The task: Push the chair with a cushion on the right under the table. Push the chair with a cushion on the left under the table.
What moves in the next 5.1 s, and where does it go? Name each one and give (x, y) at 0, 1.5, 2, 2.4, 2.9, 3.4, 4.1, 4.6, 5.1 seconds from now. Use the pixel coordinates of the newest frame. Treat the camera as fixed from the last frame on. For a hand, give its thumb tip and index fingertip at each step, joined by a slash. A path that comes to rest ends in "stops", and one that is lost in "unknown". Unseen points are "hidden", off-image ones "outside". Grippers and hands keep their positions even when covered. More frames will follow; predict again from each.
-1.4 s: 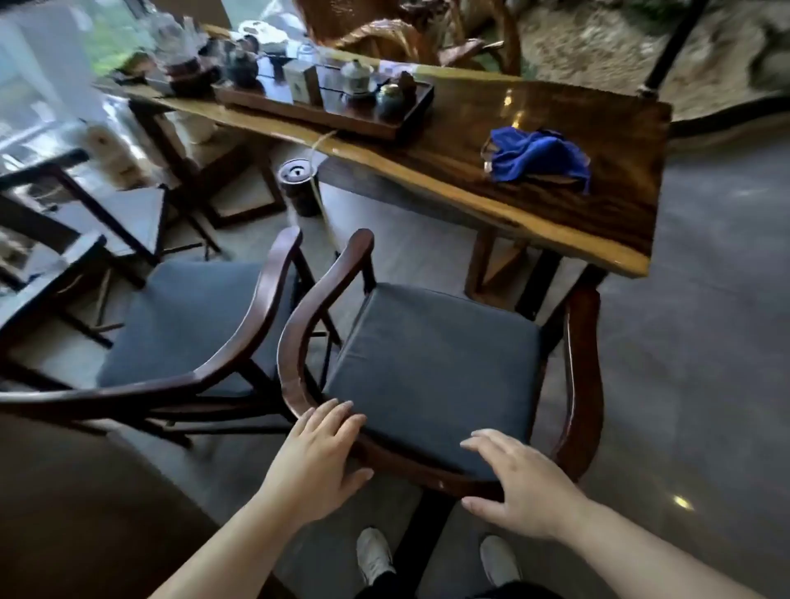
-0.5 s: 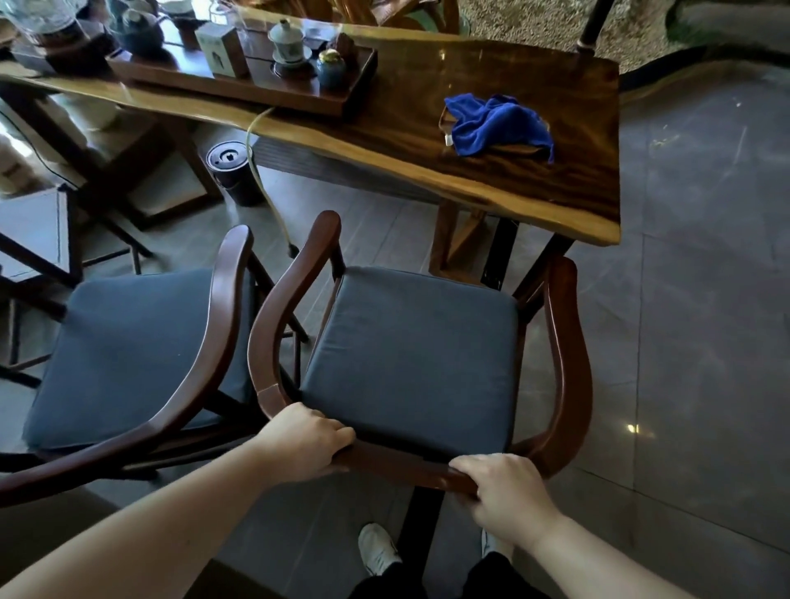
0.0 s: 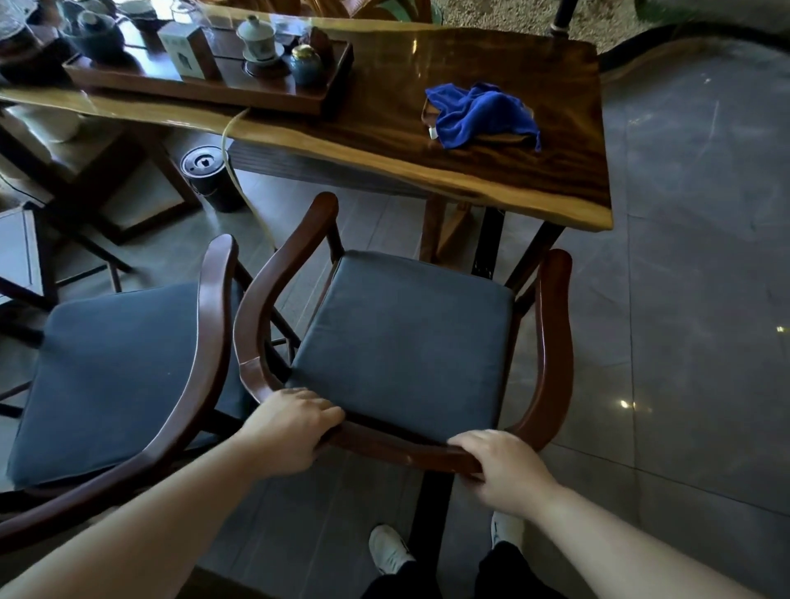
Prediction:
wooden armchair with blue cushion: (405, 346) (426, 313) (409, 298) (400, 286) (402, 294) (244, 275) stops
wooden armchair with blue cushion: (117, 380) (117, 380) (117, 380) (117, 380) (117, 380) (117, 380) (117, 380) (136, 380) (155, 371)
left hand: (329, 448)/(335, 426) (381, 418)/(368, 411) (353, 392)/(349, 382) (339, 359)/(346, 354) (354, 381)/(352, 371) (288, 406)/(284, 355) (76, 498)/(60, 473) (67, 504)/(74, 497) (73, 506)/(79, 500)
right hand: (464, 475)/(449, 444) (505, 439)/(485, 416) (464, 414)/(461, 403) (434, 394)/(435, 380) (459, 412)/(450, 395) (343, 394)/(335, 346) (172, 419)/(147, 388) (203, 404)/(205, 377) (210, 416)/(224, 383)

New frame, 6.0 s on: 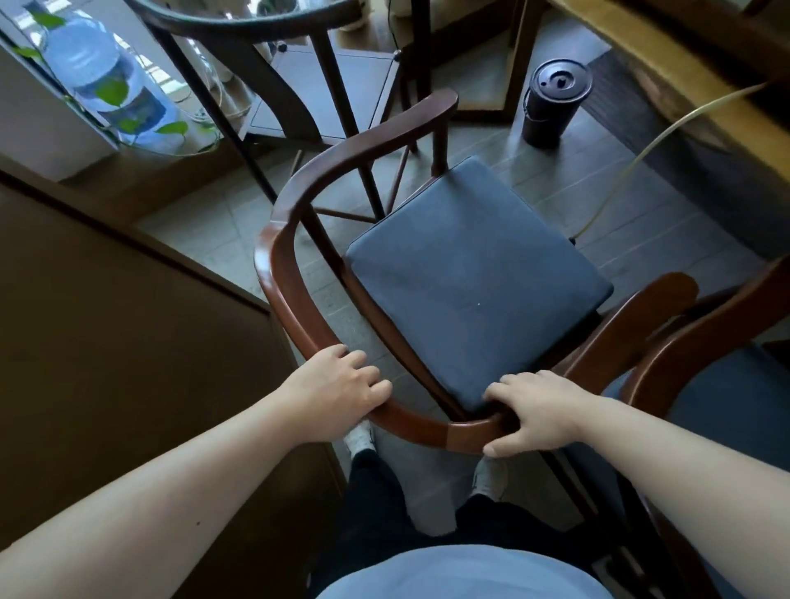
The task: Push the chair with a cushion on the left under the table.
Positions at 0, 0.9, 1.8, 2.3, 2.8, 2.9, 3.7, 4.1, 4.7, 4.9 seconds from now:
wooden armchair with blue cushion: (472, 287) (451, 273) (461, 239) (491, 217) (490, 213) (491, 210) (509, 206) (492, 188) (514, 178) (516, 176)
left hand: (376, 408)/(384, 387) (285, 324)/(302, 306) (308, 261)/(317, 253) (374, 243)/(373, 228) (370, 243)/(371, 226) (366, 233)/(367, 216) (354, 199)/(376, 193) (351, 190)/(371, 187) (377, 172)/(399, 168) (384, 170)/(402, 165)
right hand: (484, 450)/(488, 399) (352, 401)/(353, 363) (362, 353)/(365, 329) (432, 310)/(445, 292) (427, 303)/(442, 297) (420, 294)/(436, 287) (412, 275)/(428, 271) (390, 253)/(419, 260) (418, 222)/(444, 249) (421, 220)/(447, 248)

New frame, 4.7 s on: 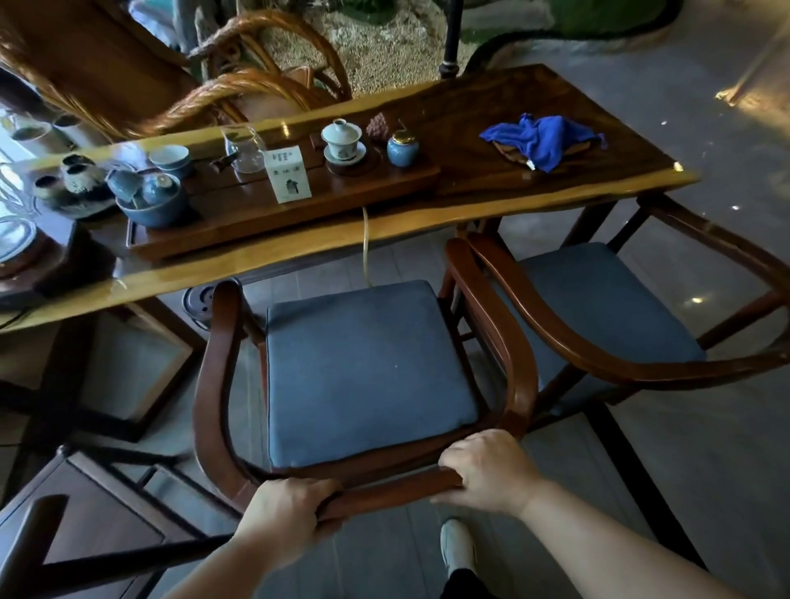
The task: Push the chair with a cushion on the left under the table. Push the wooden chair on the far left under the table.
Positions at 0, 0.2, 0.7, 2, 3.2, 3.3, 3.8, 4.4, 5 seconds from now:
wooden armchair with blue cushion: (368, 377) (369, 375) (165, 436) stops
wooden chair with bare seat: (86, 531) (86, 531) (86, 531) (86, 531) (74, 569) (90, 545) (107, 519) (104, 512) (153, 451)
left hand: (340, 536)/(339, 501) (343, 524)/(338, 496) (327, 533)/(307, 479) outside outside outside outside outside outside
right hand: (428, 497)/(457, 473) (430, 492)/(458, 470) (395, 527)/(368, 453) outside outside outside outside outside outside/(37, 593)

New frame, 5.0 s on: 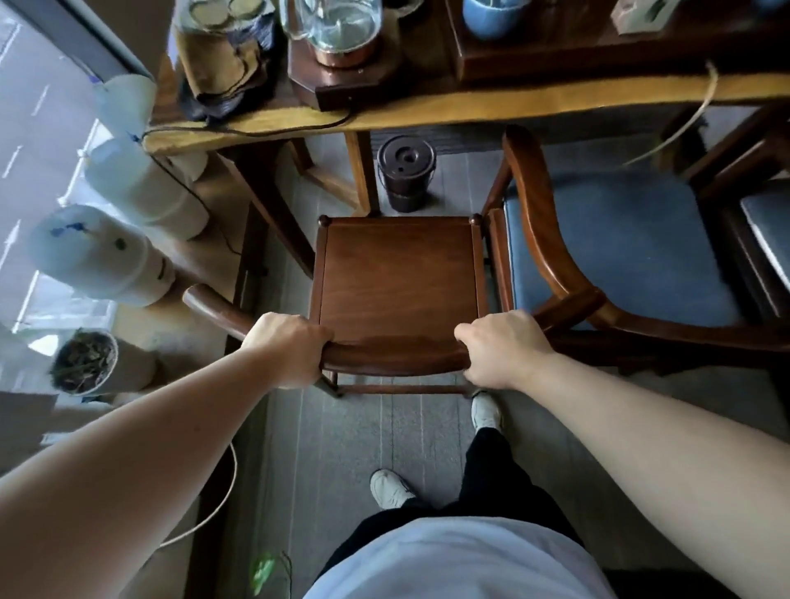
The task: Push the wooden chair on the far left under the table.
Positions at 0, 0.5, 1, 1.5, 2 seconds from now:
wooden chair with bare seat: (397, 284) (401, 270) (401, 262) (401, 252) (395, 249)
left hand: (316, 358)/(322, 352) (325, 348)/(327, 339) (323, 341)/(328, 335) (316, 325)/(322, 324) (316, 317)/(323, 312)
right hand: (464, 361)/(466, 350) (472, 349)/(464, 335) (470, 333)/(460, 321) (465, 324)/(455, 314) (463, 320)/(457, 307)

